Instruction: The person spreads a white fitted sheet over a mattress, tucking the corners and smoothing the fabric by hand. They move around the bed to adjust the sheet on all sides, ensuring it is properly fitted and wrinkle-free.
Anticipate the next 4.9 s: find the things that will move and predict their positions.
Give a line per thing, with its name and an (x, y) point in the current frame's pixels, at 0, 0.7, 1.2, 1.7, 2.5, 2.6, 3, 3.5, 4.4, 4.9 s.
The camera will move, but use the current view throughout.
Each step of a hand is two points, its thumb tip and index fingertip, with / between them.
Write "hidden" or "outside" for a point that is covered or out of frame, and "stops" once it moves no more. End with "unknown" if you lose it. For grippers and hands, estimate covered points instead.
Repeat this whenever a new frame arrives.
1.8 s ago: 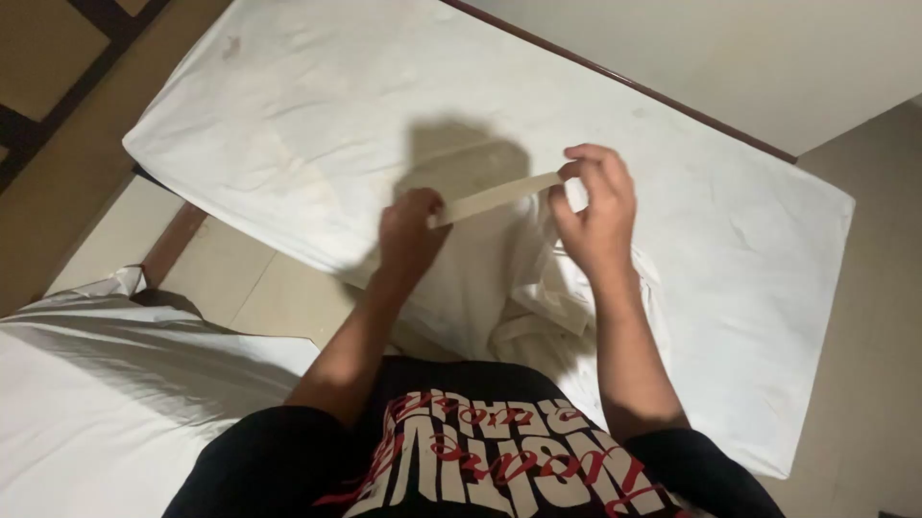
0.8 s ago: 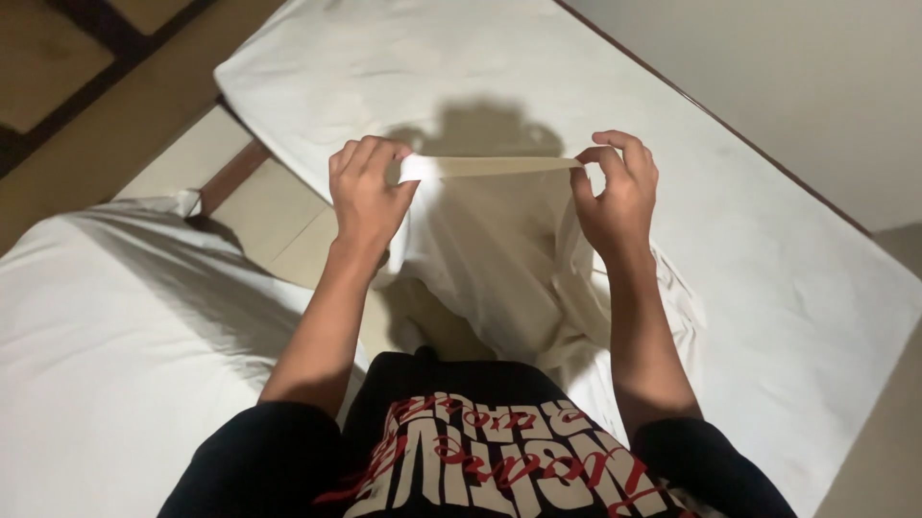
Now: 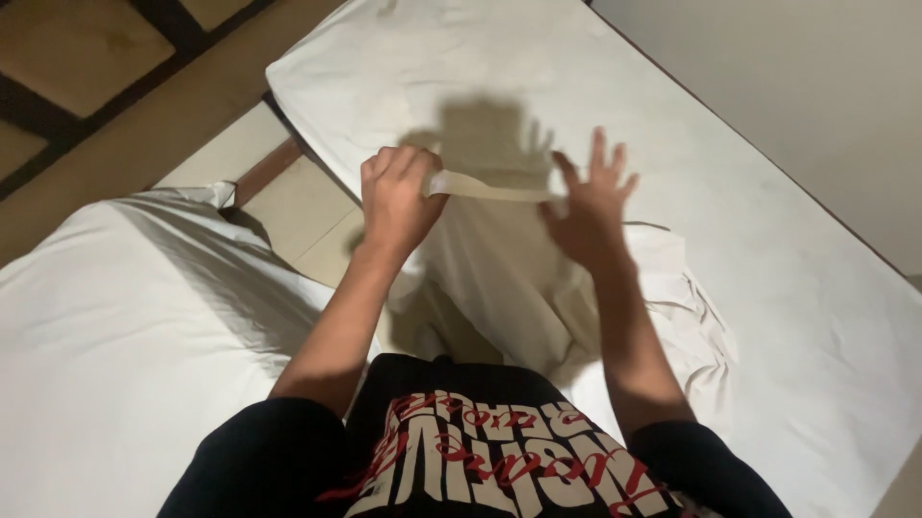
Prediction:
white bed sheet: (555, 302) (552, 277) (599, 297) (611, 306) (508, 241) (496, 241) (509, 238) (506, 236) (549, 249) (541, 246)
left hand: (442, 183)/(438, 167) (470, 178)/(475, 142) (520, 212)/(519, 196) (486, 128)/(483, 113) (388, 96)/(380, 80) (383, 95)/(374, 78) (397, 106)/(383, 86) (434, 139)/(427, 119) (499, 98)/(498, 74) (499, 121)/(497, 99)
right hand: (539, 209)/(554, 157) (570, 187)/(538, 139) (662, 204)/(637, 149) (695, 220)/(666, 170) (557, 140)/(549, 117) (525, 140)/(525, 115) (411, 125)/(412, 99) (505, 95)/(513, 87) (533, 132)/(549, 103) (500, 147)/(506, 118)

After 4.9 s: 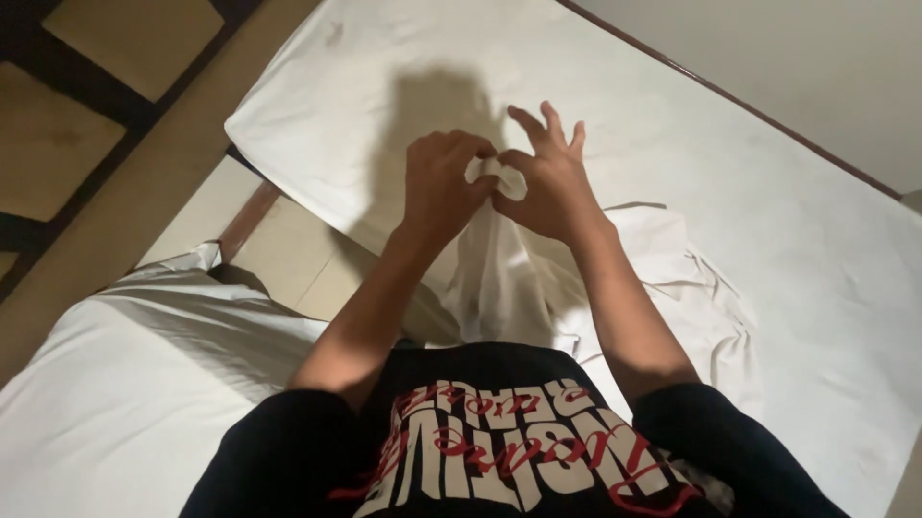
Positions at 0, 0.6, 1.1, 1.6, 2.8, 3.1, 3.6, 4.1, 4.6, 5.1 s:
white bed sheet: (562, 295) (499, 269) (460, 251) (379, 245) (455, 203) (454, 205) (392, 190) (319, 164) (259, 142) (319, 134)
left hand: (493, 175)/(489, 156) (420, 150)/(407, 120) (357, 95)/(352, 85) (307, 95)/(296, 84) (359, 83)/(351, 72) (346, 43)/(337, 32) (304, 43)/(300, 36) (252, 29)/(254, 26) outside outside
right hand: (499, 199)/(499, 170) (468, 126)/(471, 120) (447, 100)/(452, 94) (343, 96)/(346, 86) (407, 46)/(415, 40) (397, 84)/(412, 73) (335, 63)/(345, 57) outside (238, 14)/outside (287, 1)/outside

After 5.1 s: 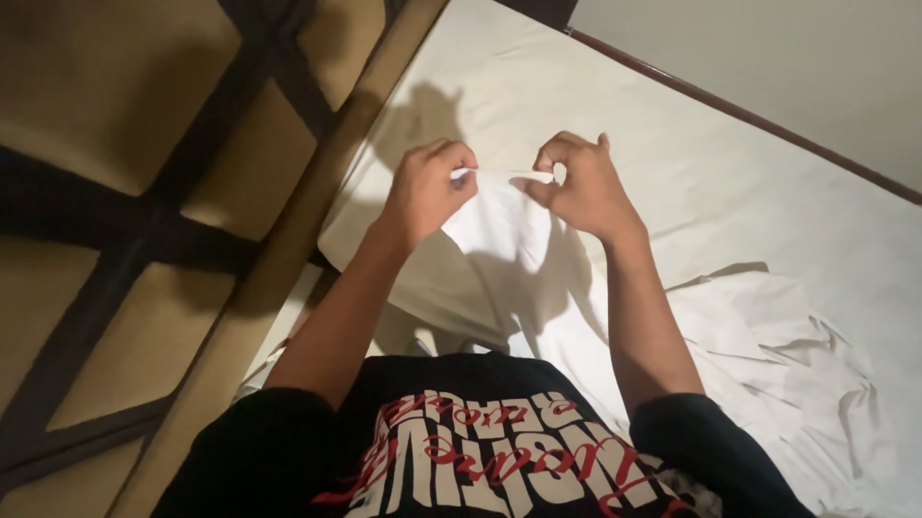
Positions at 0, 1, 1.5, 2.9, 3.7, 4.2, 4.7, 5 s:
white bed sheet: (594, 338) (656, 307) (668, 291) (537, 174) (529, 96) (530, 108) (510, 99) (512, 103)
left hand: (472, 174)/(469, 166) (492, 125)/(493, 123) (521, 76)/(525, 71) outside outside outside outside outside
right hand: (521, 188)/(548, 182) (633, 149)/(645, 146) (677, 92)/(687, 112) outside outside outside outside outside

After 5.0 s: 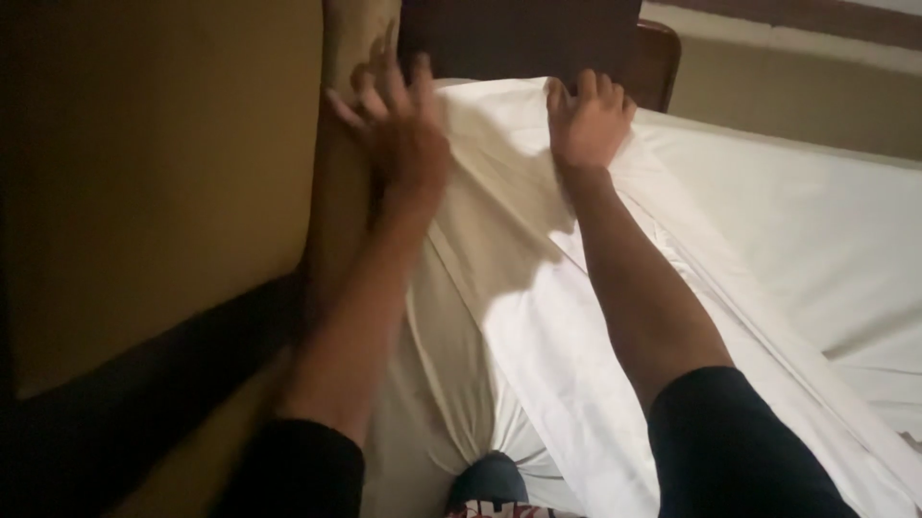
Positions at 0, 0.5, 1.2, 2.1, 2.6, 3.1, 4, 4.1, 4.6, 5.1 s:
white bed sheet: (605, 353) (621, 367) (731, 420) stops
left hand: (442, 97)/(417, 57) (493, 172)/(468, 109) (594, 299)/(581, 211) outside outside outside outside outside outside outside
right hand: (553, 82)/(576, 87) (562, 101)/(577, 80) (679, 291)/(732, 226) outside outside outside outside outside outside outside

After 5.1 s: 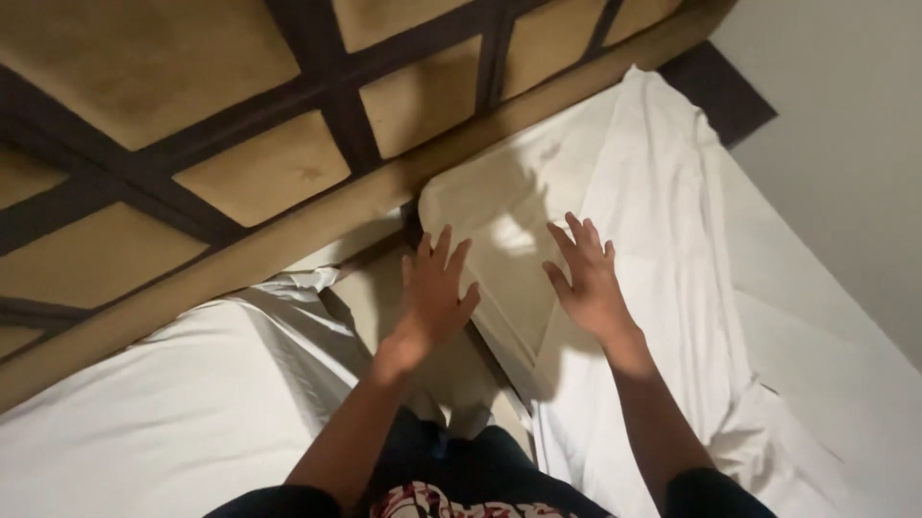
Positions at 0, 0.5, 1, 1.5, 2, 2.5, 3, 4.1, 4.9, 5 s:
white bed sheet: (691, 331) (691, 331) (691, 331) (691, 331) (691, 331) (691, 331) (691, 331) (569, 291) (562, 287) (561, 288)
left hand: (474, 288)/(465, 239) (481, 273)/(476, 239) (510, 286)/(508, 259) (511, 285)/(509, 261) (544, 309)/(538, 293) (549, 303)/(560, 303) (544, 302)/(550, 306) (475, 239)/(481, 233) (485, 253)/(471, 236) (484, 256)/(475, 250)
right hand: (548, 268)/(552, 226) (535, 258)/(542, 227) (543, 276)/(557, 255) (559, 276)/(565, 257) (565, 270)/(570, 269) (566, 275)/(556, 256) (570, 266)/(558, 258) (506, 207)/(508, 204) (492, 224)/(494, 218) (490, 221)/(493, 218)

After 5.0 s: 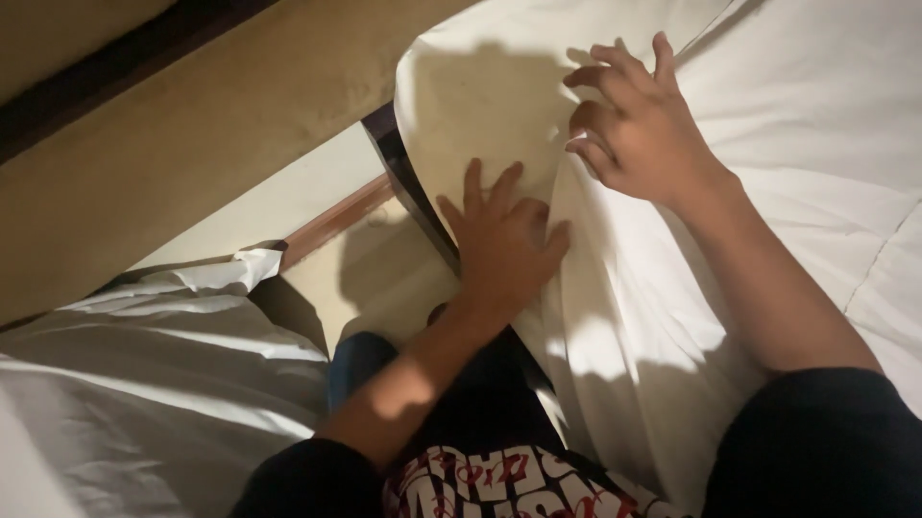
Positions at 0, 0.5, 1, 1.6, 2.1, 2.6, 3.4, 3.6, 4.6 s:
white bed sheet: (691, 273) (658, 253) (618, 206) (610, 212) (595, 208) (578, 201) (636, 189) (643, 183) (634, 153)
left hand: (562, 231)/(540, 217) (483, 177)/(475, 171) (412, 88)/(405, 80) (404, 87)/(394, 86) (402, 131)/(396, 128) (370, 97)/(358, 95) (458, 50)/(457, 14) (457, 48)/outside (496, 36)/outside
right hand: (573, 147)/(582, 138) (545, 106)/(552, 97) (488, 42)/(493, 38) (462, 73)/(458, 44) (438, 68)/(435, 58) (413, 52)/(410, 31) outside (555, 1)/outside outside

